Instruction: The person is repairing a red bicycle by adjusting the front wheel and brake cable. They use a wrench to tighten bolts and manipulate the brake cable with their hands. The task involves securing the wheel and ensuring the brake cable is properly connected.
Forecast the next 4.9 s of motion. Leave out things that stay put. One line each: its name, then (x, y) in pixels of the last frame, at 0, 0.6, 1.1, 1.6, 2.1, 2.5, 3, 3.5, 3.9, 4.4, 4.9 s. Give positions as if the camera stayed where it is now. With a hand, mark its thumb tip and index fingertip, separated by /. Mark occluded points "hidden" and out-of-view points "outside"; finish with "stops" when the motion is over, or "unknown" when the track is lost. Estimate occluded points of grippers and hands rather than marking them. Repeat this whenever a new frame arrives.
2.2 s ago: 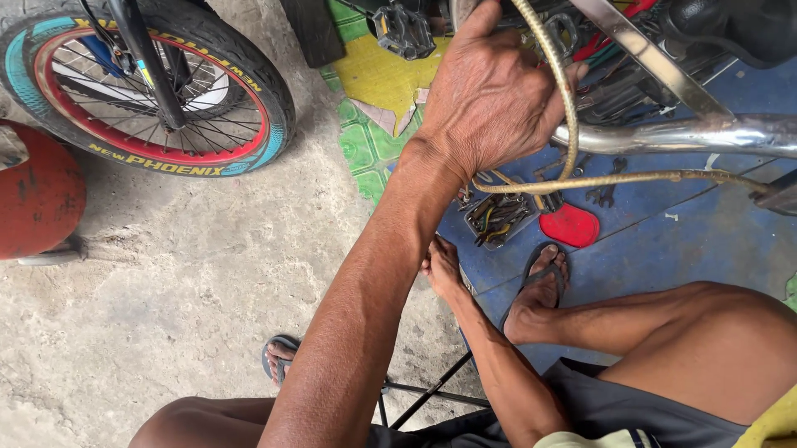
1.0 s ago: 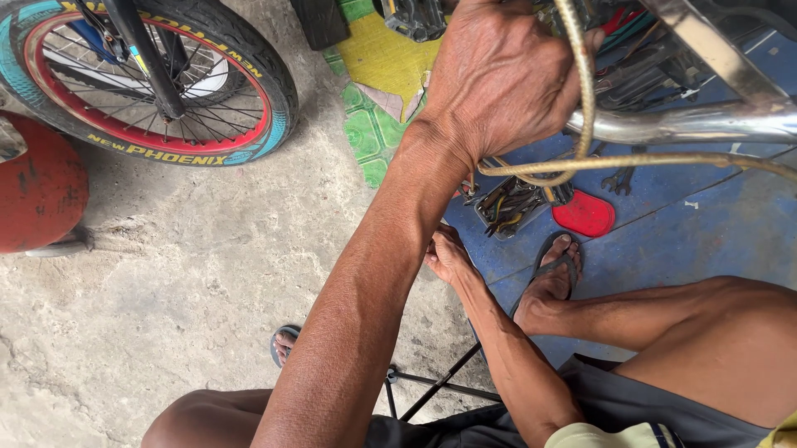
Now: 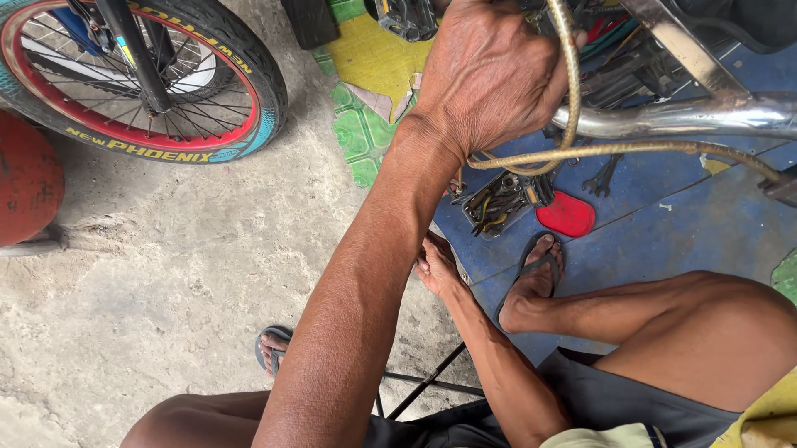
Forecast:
right hand: (414, 220)/(407, 230) (416, 211)/(429, 215) (385, 219)/(384, 216) (362, 240)/(373, 219) (393, 240)/(409, 221) (422, 214)/(408, 216) (420, 206)/(407, 208) (385, 226)/(379, 227) (370, 242)/(370, 237) (360, 245)/(361, 240) (359, 239)/(360, 232)

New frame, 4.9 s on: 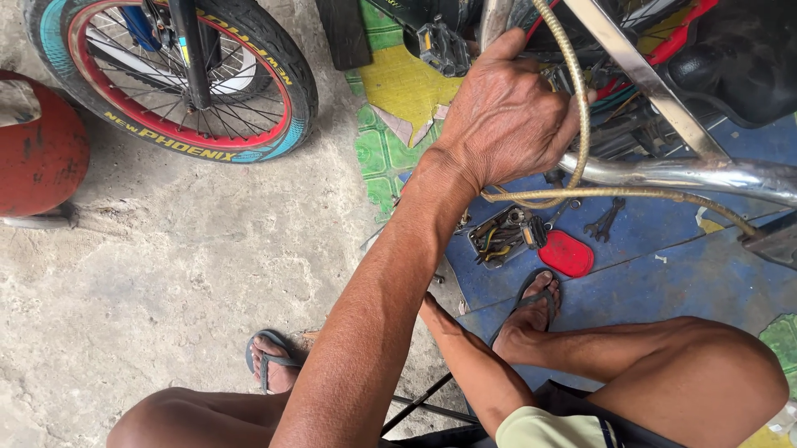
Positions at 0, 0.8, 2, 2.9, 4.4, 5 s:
small red bicycle with chrome handlebar: (570, 159) (596, 172) (567, 178) (539, 182) (554, 193) (554, 192)
silver wrench: hidden (483, 230) (525, 232) (469, 187) (404, 206) (406, 211)
left hand: (591, 98)/(532, 127) (597, 127)/(572, 95) (498, 250)/(494, 245) (501, 204)/(496, 223) (409, 206)/(416, 199) (409, 212)/(411, 213)
right hand: (366, 254)/(368, 248) (481, 223)/(456, 212) (571, 248)/(512, 212) (570, 167)/(562, 114) (681, 207)/(625, 202) (674, 206)/(619, 197)

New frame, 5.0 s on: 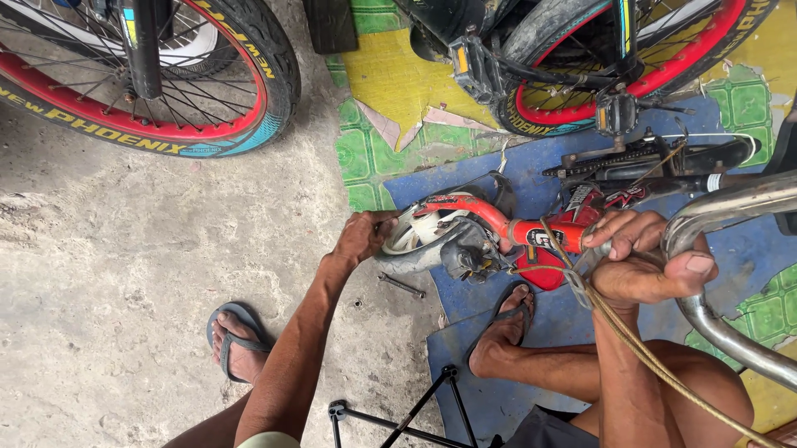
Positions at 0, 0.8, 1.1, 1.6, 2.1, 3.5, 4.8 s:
small red bicycle with chrome handlebar: (575, 236) (547, 272) (555, 285) (553, 281) (546, 277) (551, 292) (542, 285)
silver wrench: (389, 220) (371, 235) (376, 232) (384, 228) (367, 234) hidden (368, 236)
left hand: (392, 223)/(394, 223) (371, 241)/(356, 248) (408, 226)/(395, 225) (359, 238)/(356, 230) (359, 242)/(359, 238) (402, 232)/(398, 221) (364, 238)/(372, 231)
right hand: (715, 278)/(641, 248) (650, 310)/(592, 281) (656, 341)/(592, 306) (649, 337)/(595, 305) (658, 336)/(600, 295) (651, 354)/(583, 305) (652, 333)/(582, 292)

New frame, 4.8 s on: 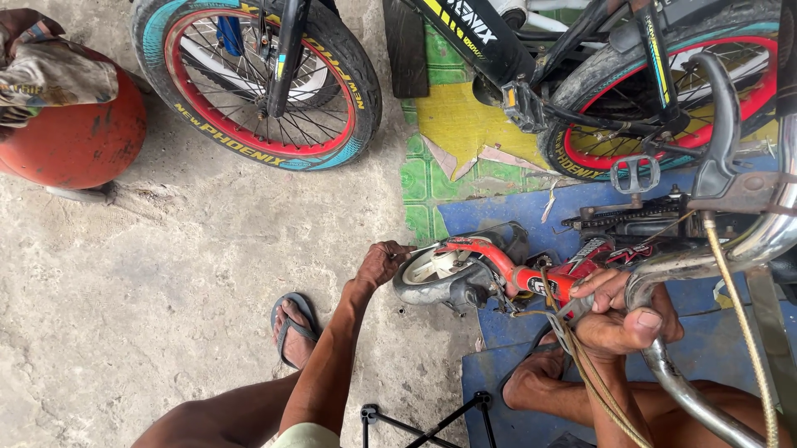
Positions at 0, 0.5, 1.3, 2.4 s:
small red bicycle with chrome handlebar: (567, 283) (562, 278) (575, 277) (585, 230)
silver wrench: (420, 250) (424, 248) (432, 246) (416, 229)
left hand: (416, 252)/(423, 246) (444, 247)/(445, 241) (415, 233)/(421, 234) (405, 237)/(406, 230)
right hand: (659, 320)/(607, 298) (654, 304)/(608, 284) (651, 301)/(606, 289) (635, 199)/(601, 217)

